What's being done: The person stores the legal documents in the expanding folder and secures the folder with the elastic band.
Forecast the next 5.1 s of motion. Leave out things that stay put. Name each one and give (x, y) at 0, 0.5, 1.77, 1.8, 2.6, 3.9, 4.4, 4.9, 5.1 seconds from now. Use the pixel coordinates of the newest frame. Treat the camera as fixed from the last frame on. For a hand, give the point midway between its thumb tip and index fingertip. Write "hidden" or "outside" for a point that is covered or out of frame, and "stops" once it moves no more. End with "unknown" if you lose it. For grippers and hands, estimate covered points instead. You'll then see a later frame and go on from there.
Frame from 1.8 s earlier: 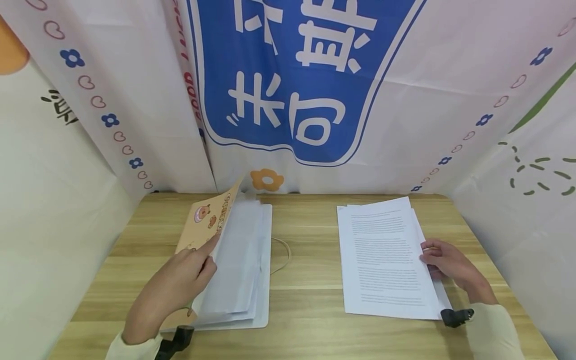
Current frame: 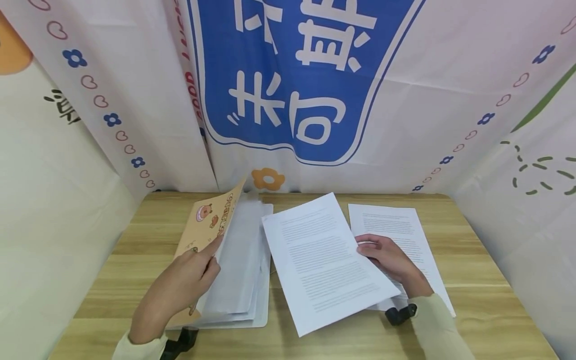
white printed document: (322, 260) (306, 260) (280, 243) (279, 243) (260, 251) (240, 257) (235, 257) stops
right hand: (347, 246) (333, 242) (309, 233) (308, 234) (287, 244) (257, 248) (253, 248) (248, 247) (247, 248)

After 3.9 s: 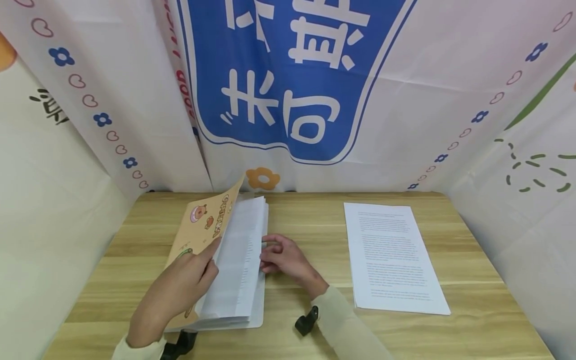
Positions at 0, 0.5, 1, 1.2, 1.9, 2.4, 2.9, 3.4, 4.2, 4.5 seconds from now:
right hand: (252, 248) (248, 248) (243, 247) (242, 248) (242, 251) (268, 243) (345, 235) (402, 251) stops

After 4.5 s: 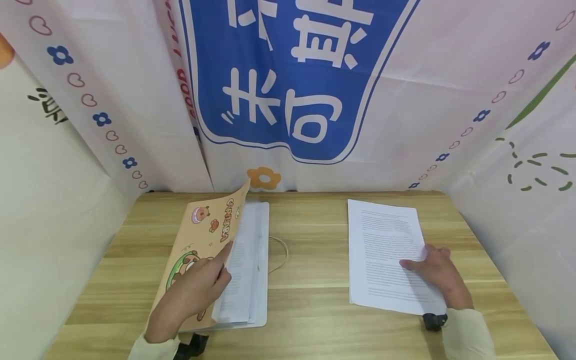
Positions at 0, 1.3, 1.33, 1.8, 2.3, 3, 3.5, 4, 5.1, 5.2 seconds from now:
white printed document: (392, 254) (370, 254) (368, 254) (346, 257) (320, 259) (296, 261) (285, 257) (273, 250) (263, 249) (261, 250)
right hand: (406, 253) (395, 254) (394, 254) (372, 253) (349, 251) (324, 246) (313, 241) (303, 238) (291, 238) (287, 239)

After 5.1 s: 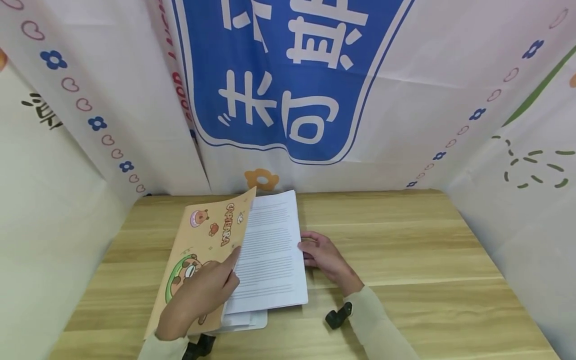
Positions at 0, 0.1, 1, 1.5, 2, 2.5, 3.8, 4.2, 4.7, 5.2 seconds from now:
white printed document: (262, 251) (259, 252) (253, 262) (249, 263) (248, 273) (247, 275) hidden hidden hidden hidden
left hand: (232, 257) (232, 258) (236, 262) (238, 265) (238, 266) (239, 267) (232, 271) (225, 263) stops
right hand: (290, 240) (286, 240) (258, 248) (248, 251) (243, 252) (241, 252) (280, 245) (278, 245) (276, 247) (260, 246)

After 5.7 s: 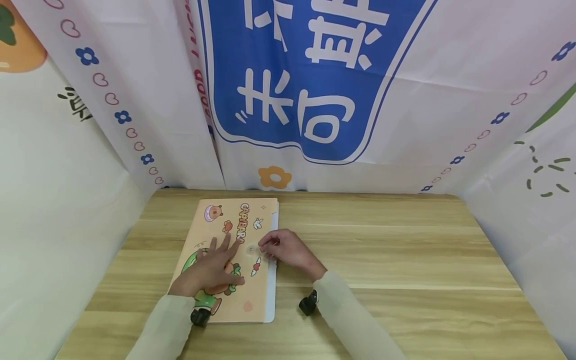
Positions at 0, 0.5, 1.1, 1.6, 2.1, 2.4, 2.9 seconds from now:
right hand: (254, 246) (250, 252) (248, 252) (246, 249) stops

